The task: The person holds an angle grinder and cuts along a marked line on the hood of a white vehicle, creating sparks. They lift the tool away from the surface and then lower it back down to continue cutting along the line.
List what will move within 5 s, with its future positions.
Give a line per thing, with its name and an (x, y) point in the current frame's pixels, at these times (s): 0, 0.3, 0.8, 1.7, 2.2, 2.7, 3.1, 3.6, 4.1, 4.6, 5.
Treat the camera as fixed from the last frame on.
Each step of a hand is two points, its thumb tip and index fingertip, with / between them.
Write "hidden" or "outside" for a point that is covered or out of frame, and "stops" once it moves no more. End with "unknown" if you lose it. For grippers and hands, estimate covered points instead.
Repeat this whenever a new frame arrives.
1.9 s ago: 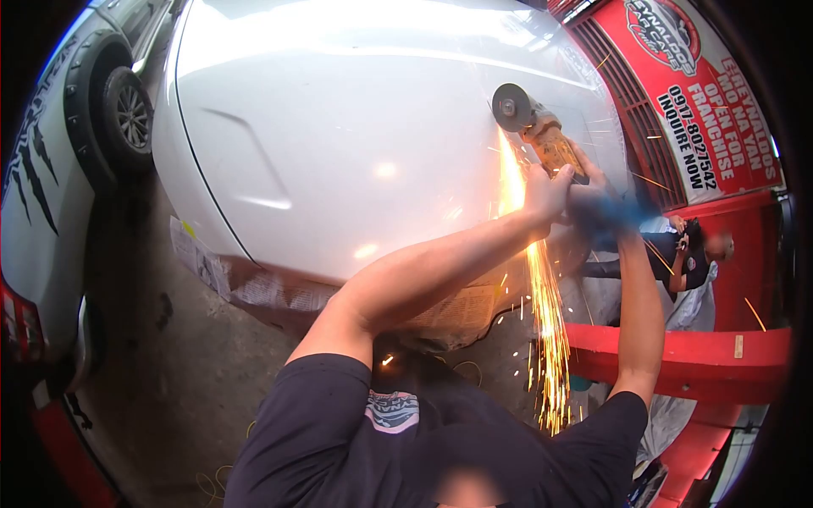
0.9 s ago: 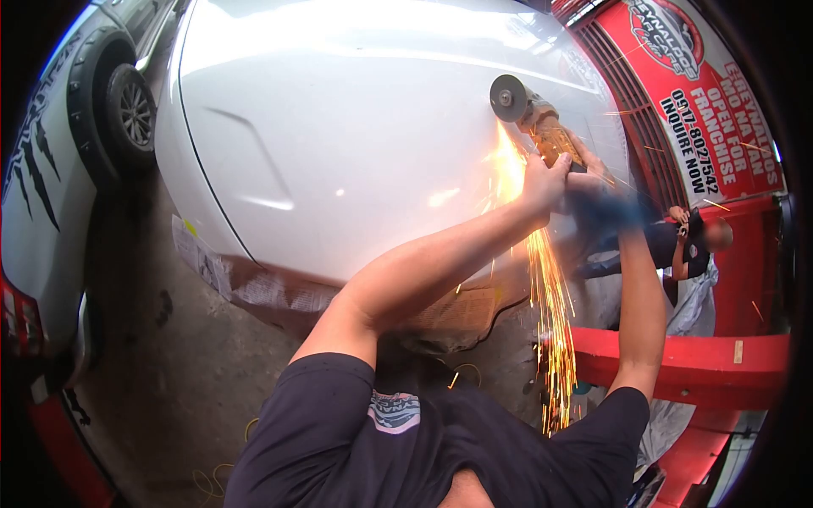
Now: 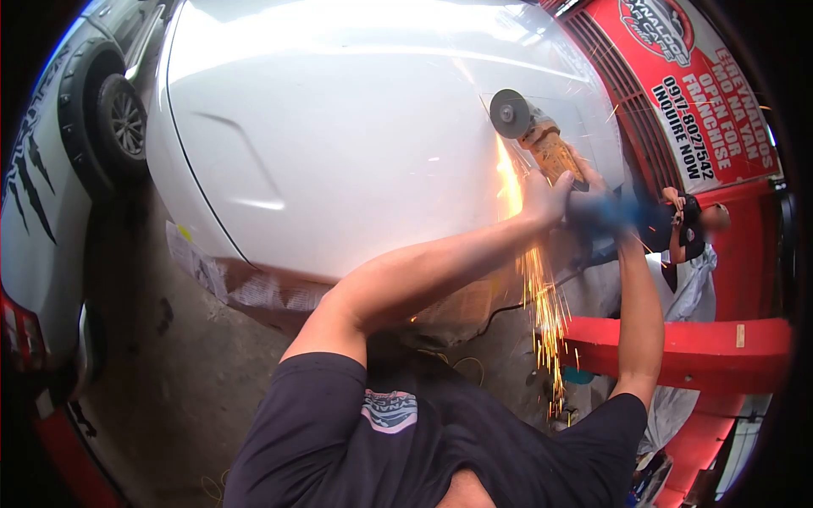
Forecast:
orange angle grinder: (546, 146) (551, 156) (543, 139) (549, 156) (555, 173) (560, 184) (565, 196) (561, 187) (565, 199) (567, 206) (564, 193)
left hand: (568, 173)/(553, 177) (571, 184)/(557, 185) (563, 165)/(551, 167) (570, 182)/(557, 184) (574, 198)/(562, 194) (580, 210)/(567, 210) (585, 222)/(570, 220) (581, 216)/(570, 214) (586, 224)/(573, 222) (586, 237)/(576, 232) (582, 219)/(566, 215)
right hand: (568, 198)/(563, 145) (573, 212)/(569, 152) (567, 194)/(559, 140) (572, 210)/(565, 154) (577, 229)/(571, 173) (581, 242)/(576, 181) (581, 254)/(579, 193) (579, 247)/(575, 185) (584, 256)/(582, 192) (585, 266)/(583, 203) (581, 250)/(580, 187)

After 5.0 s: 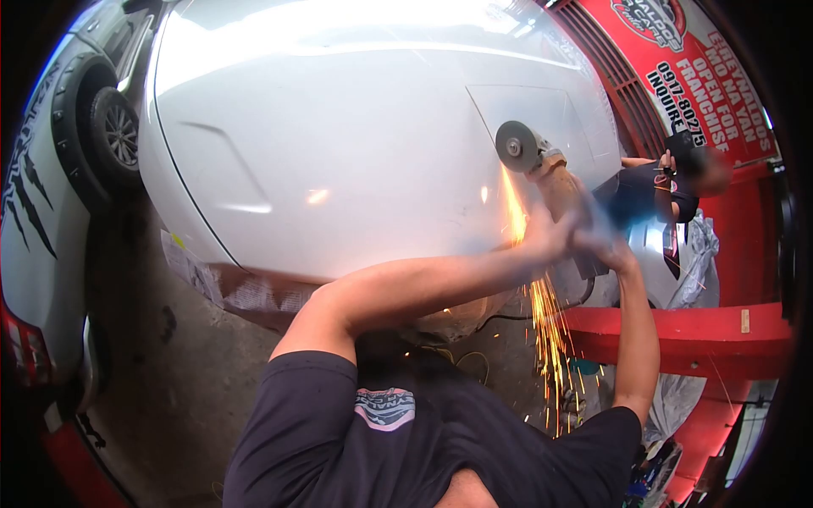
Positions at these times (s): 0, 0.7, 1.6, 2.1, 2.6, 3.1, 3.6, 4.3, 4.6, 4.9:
orange angle grinder: (555, 182) (563, 204) (557, 190) (561, 207) (556, 188) (552, 176) (558, 191) (549, 171) (547, 168) (546, 161)
left hand: (575, 208)/(560, 205) (580, 233)/(566, 229) (576, 214)/(559, 205) (580, 233)/(565, 229) (574, 215)/(558, 205) (574, 204)/(563, 194) (575, 216)/(559, 204) (570, 199)/(559, 193) (570, 196)/(556, 178) (565, 189)/(553, 184)
right hand: (575, 239)/(572, 175) (580, 262)/(579, 195) (572, 248)/(570, 188) (579, 264)/(578, 200) (572, 246)/(571, 183) (570, 231)/(567, 171) (573, 247)/(573, 183) (570, 226)/(565, 164) (569, 225)/(560, 167) (569, 217)/(559, 162)

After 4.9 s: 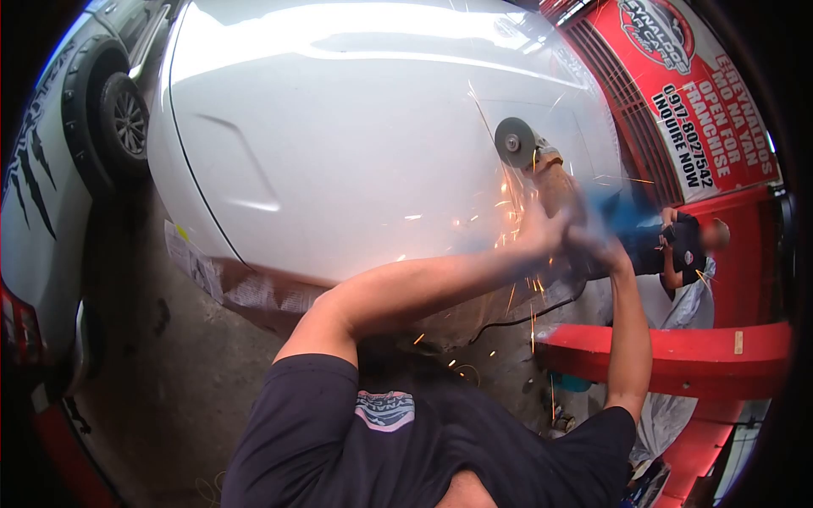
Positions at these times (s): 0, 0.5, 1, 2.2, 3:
orange angle grinder: (551, 178) (545, 163) (543, 157) (536, 141) (531, 128)
left hand: (567, 205)/(557, 201) (562, 193)/(554, 193) (558, 182)/(547, 179) (556, 171)/(547, 166) (545, 158)/(534, 156)
right hand: (570, 234)/(563, 179) (564, 220)/(560, 167) (562, 211)/(555, 157) (557, 196)/(550, 144) (550, 180)/(546, 127)

